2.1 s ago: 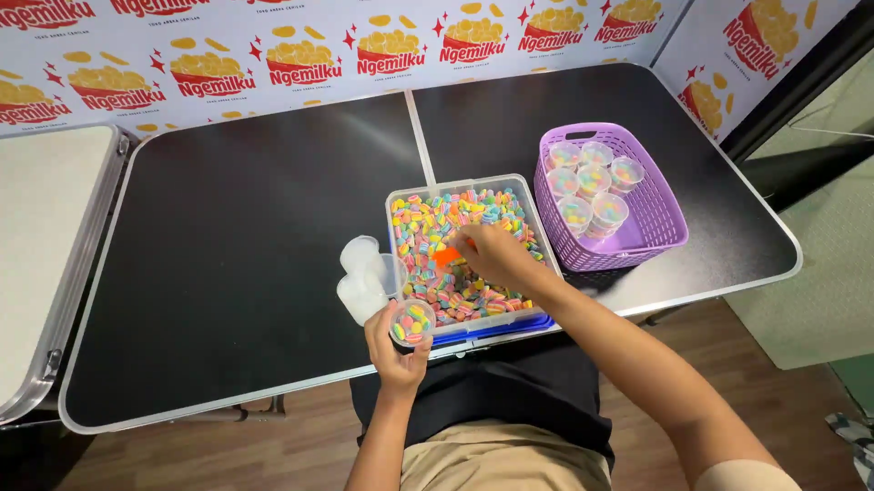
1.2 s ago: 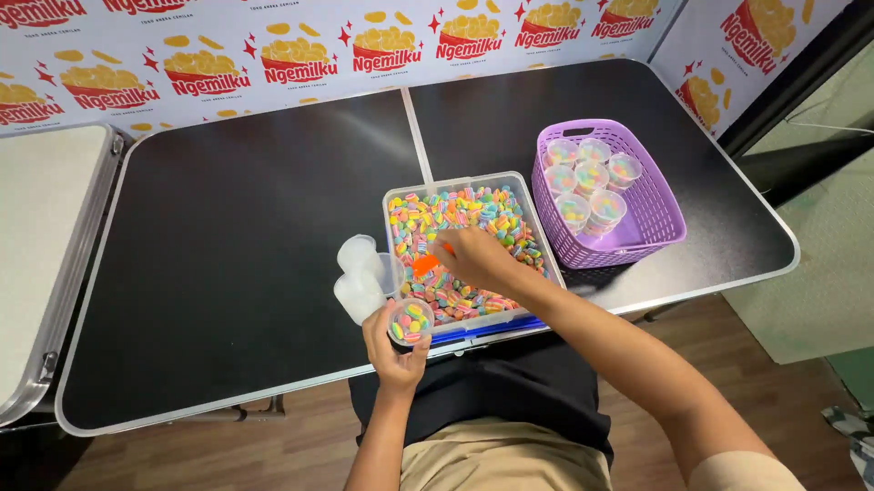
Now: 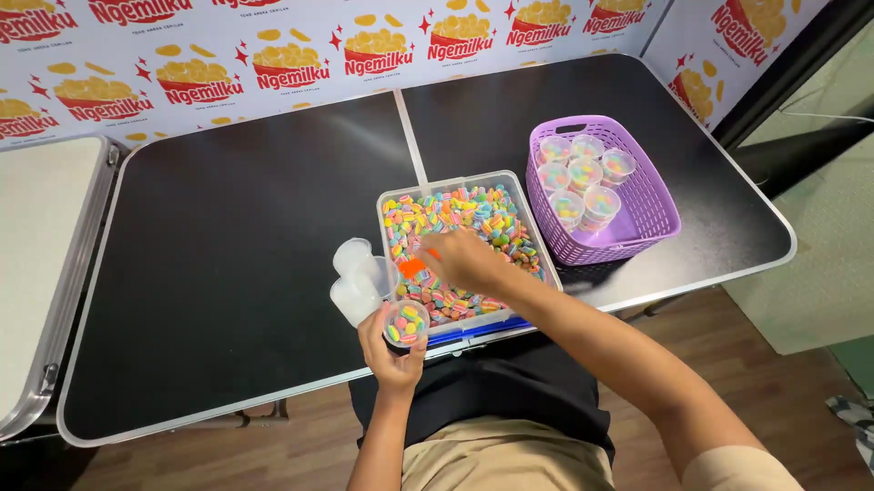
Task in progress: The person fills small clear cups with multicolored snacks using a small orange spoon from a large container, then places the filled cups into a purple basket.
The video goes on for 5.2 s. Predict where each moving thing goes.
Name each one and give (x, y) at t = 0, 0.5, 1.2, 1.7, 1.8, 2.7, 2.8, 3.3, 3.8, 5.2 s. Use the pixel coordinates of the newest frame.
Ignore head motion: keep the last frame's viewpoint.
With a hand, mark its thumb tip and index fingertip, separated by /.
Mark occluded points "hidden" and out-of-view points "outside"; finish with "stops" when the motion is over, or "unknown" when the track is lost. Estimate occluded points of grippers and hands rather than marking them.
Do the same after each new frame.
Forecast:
small orange spoon: (417, 263) (421, 270) (419, 299) (403, 302) (399, 316) (456, 278) (480, 263) (497, 269) (493, 274) (474, 249)
right hand: (422, 253)/(420, 259) (430, 255)/(430, 266) (434, 280)/(432, 295) (419, 305)/(424, 308) (416, 313)/(421, 318) (471, 278)/(464, 273) (496, 264)/(495, 252) (505, 266)/(509, 272) (504, 267)/(508, 269) (490, 243)/(491, 252)

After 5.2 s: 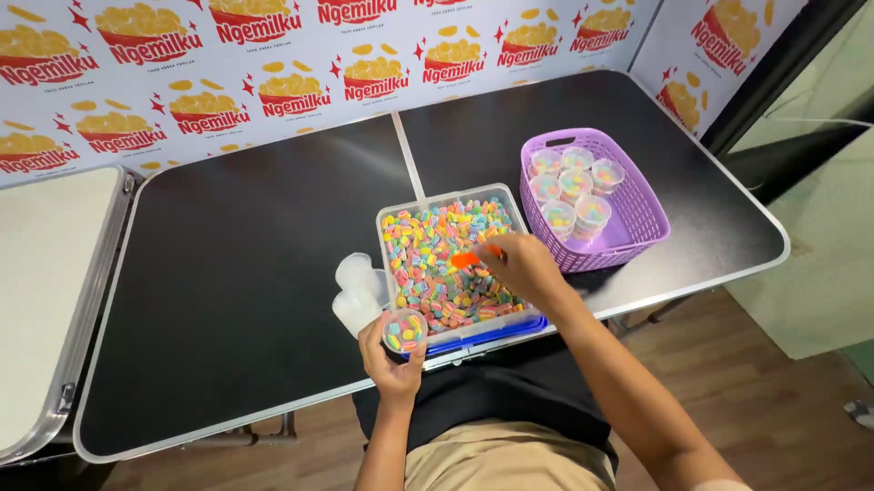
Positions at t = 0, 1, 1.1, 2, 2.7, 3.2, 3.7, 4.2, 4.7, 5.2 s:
small orange spoon: (470, 258) (507, 247) (510, 245) (505, 250) (504, 245) (459, 277) (418, 319) (411, 329) (406, 326) (411, 312)
right hand: (485, 252)/(486, 260) (518, 241)/(522, 247) (520, 239)/(528, 247) (526, 235)/(542, 250) (525, 230)/(541, 248) (481, 260)/(487, 279) (433, 301)/(444, 314) (421, 314)/(433, 319) (419, 321)/(428, 323) (430, 309)/(436, 310)

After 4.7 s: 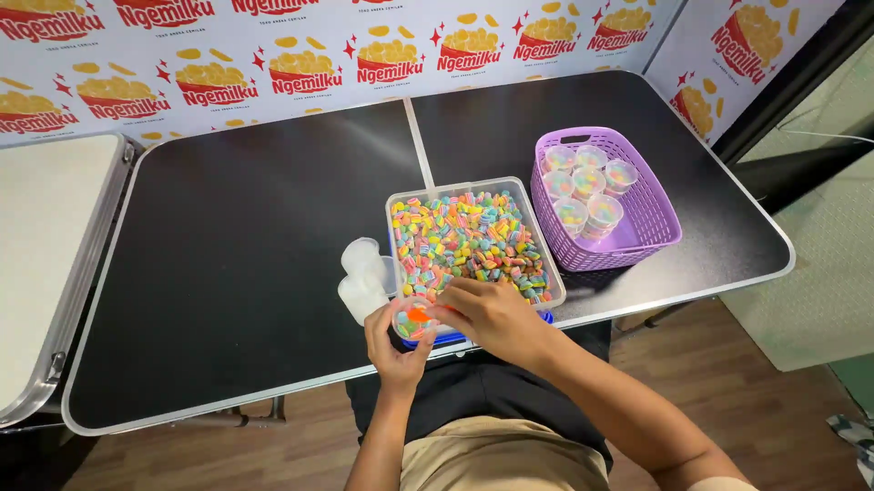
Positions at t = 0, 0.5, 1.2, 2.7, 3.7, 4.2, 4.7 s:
small orange spoon: (421, 314) (428, 298) (426, 301) (534, 295) (546, 290) stops
small clear snack cup with hinged lid: (414, 322) (414, 322) (413, 321) (410, 321) (410, 321) (459, 340) (494, 357)
left hand: (433, 330)/(394, 304) (431, 330)/(392, 304) (431, 332)/(393, 305) (430, 333)/(392, 305) (431, 332)/(393, 305) (475, 365)/(444, 317) (507, 383)/(481, 334)
right hand: (431, 310)/(439, 312) (442, 298)/(448, 300) (441, 301)/(446, 305) (544, 289)/(546, 287) (590, 274)/(600, 256) (566, 320)/(553, 303) (543, 318)/(490, 284)

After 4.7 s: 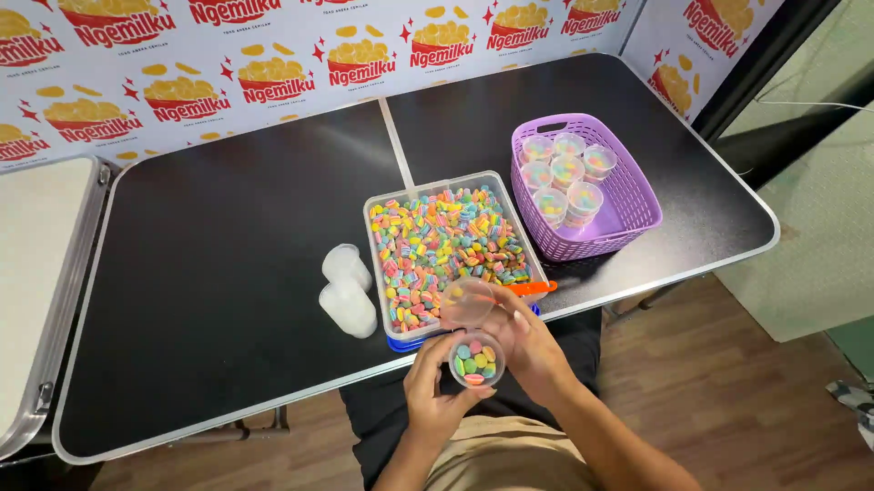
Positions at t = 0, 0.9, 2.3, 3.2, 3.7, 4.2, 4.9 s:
small clear snack cup with hinged lid: (475, 360) (473, 357) (460, 357) (472, 368) (476, 377) (479, 384) (486, 373)
left hand: (489, 385)/(462, 337) (486, 390)/(444, 338) (469, 396)/(434, 348) (464, 372)/(448, 357) (449, 370)/(455, 350) (456, 378)/(456, 376) (484, 389)/(468, 364)
right hand: (515, 320)/(465, 287) (504, 329)/(468, 343) (473, 383)/(473, 359) (498, 381)/(492, 362) (495, 386)/(494, 371) (497, 391)/(499, 379) (509, 378)/(501, 361)

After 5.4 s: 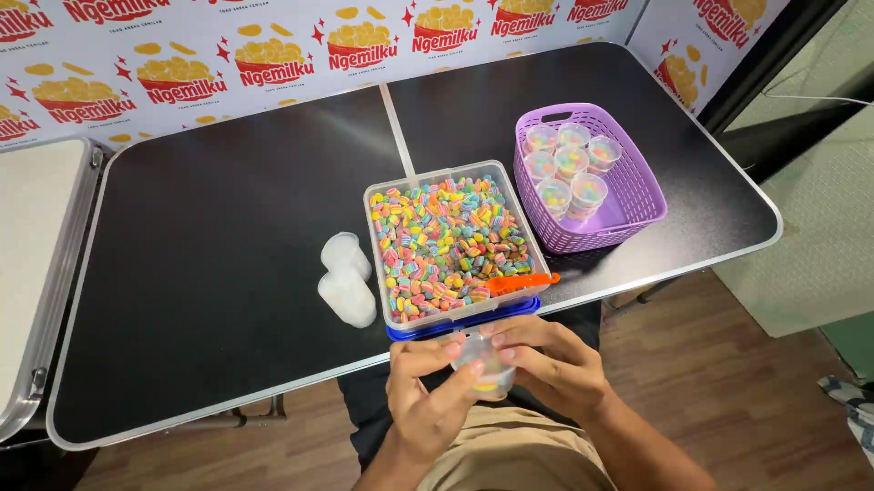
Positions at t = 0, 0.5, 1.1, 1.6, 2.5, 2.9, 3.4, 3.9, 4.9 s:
small clear snack cup with hinged lid: (485, 366) (483, 366) (484, 370) (489, 391) (489, 389) (484, 370) (481, 372) (482, 371) (485, 411)
left hand: (479, 366)/(478, 364) (478, 364)/(482, 366) (491, 378)/(452, 362) (482, 403)/(452, 382) (488, 406)/(461, 384) (483, 366)/(461, 332) (453, 370)/(458, 335) (474, 359)/(450, 344) (483, 441)/(446, 396)
right hand: (513, 371)/(501, 356) (502, 375)/(497, 359) (506, 380)/(503, 361) (510, 394)/(510, 387) (521, 392)/(516, 382) (515, 384)/(510, 372) (508, 373)/(490, 341) (504, 373)/(503, 364) (510, 403)/(509, 413)

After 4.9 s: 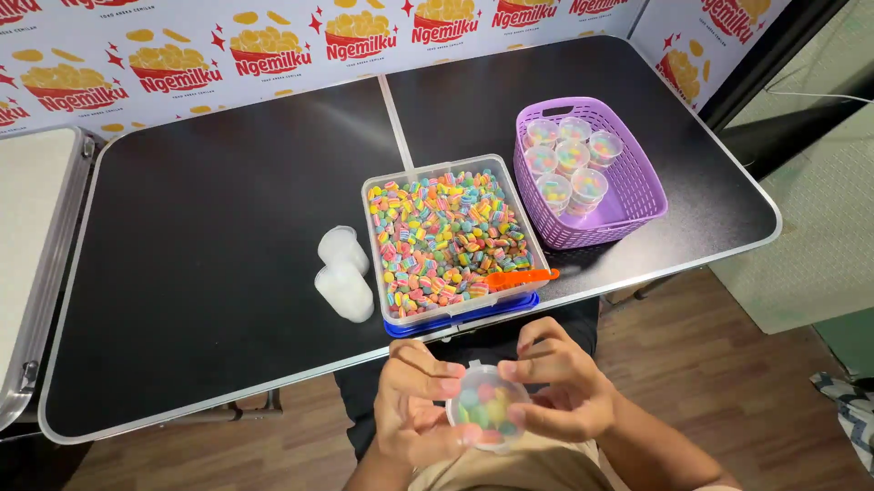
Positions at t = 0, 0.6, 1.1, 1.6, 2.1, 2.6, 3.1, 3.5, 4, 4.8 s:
small clear snack cup with hinged lid: (488, 406) (491, 388) (473, 347) (479, 355) (479, 365) (482, 361) (492, 383) (496, 390) (497, 374) (500, 368)
left hand: (485, 437)/(448, 391) (510, 396)/(497, 426) (471, 359)/(447, 341) (472, 354)/(444, 349) (461, 357)/(458, 375) (486, 382)/(440, 358) (500, 402)/(479, 402) (471, 398)/(453, 384) (485, 388)/(464, 369) (484, 364)/(481, 333)
right hand: (513, 399)/(512, 409) (507, 406)/(511, 360) (498, 355)/(492, 318) (502, 359)/(502, 348) (500, 380)/(495, 329) (504, 375)/(508, 335) (513, 407)/(512, 350) (508, 388)/(520, 396) (516, 371)/(517, 358) (528, 365)/(521, 358)

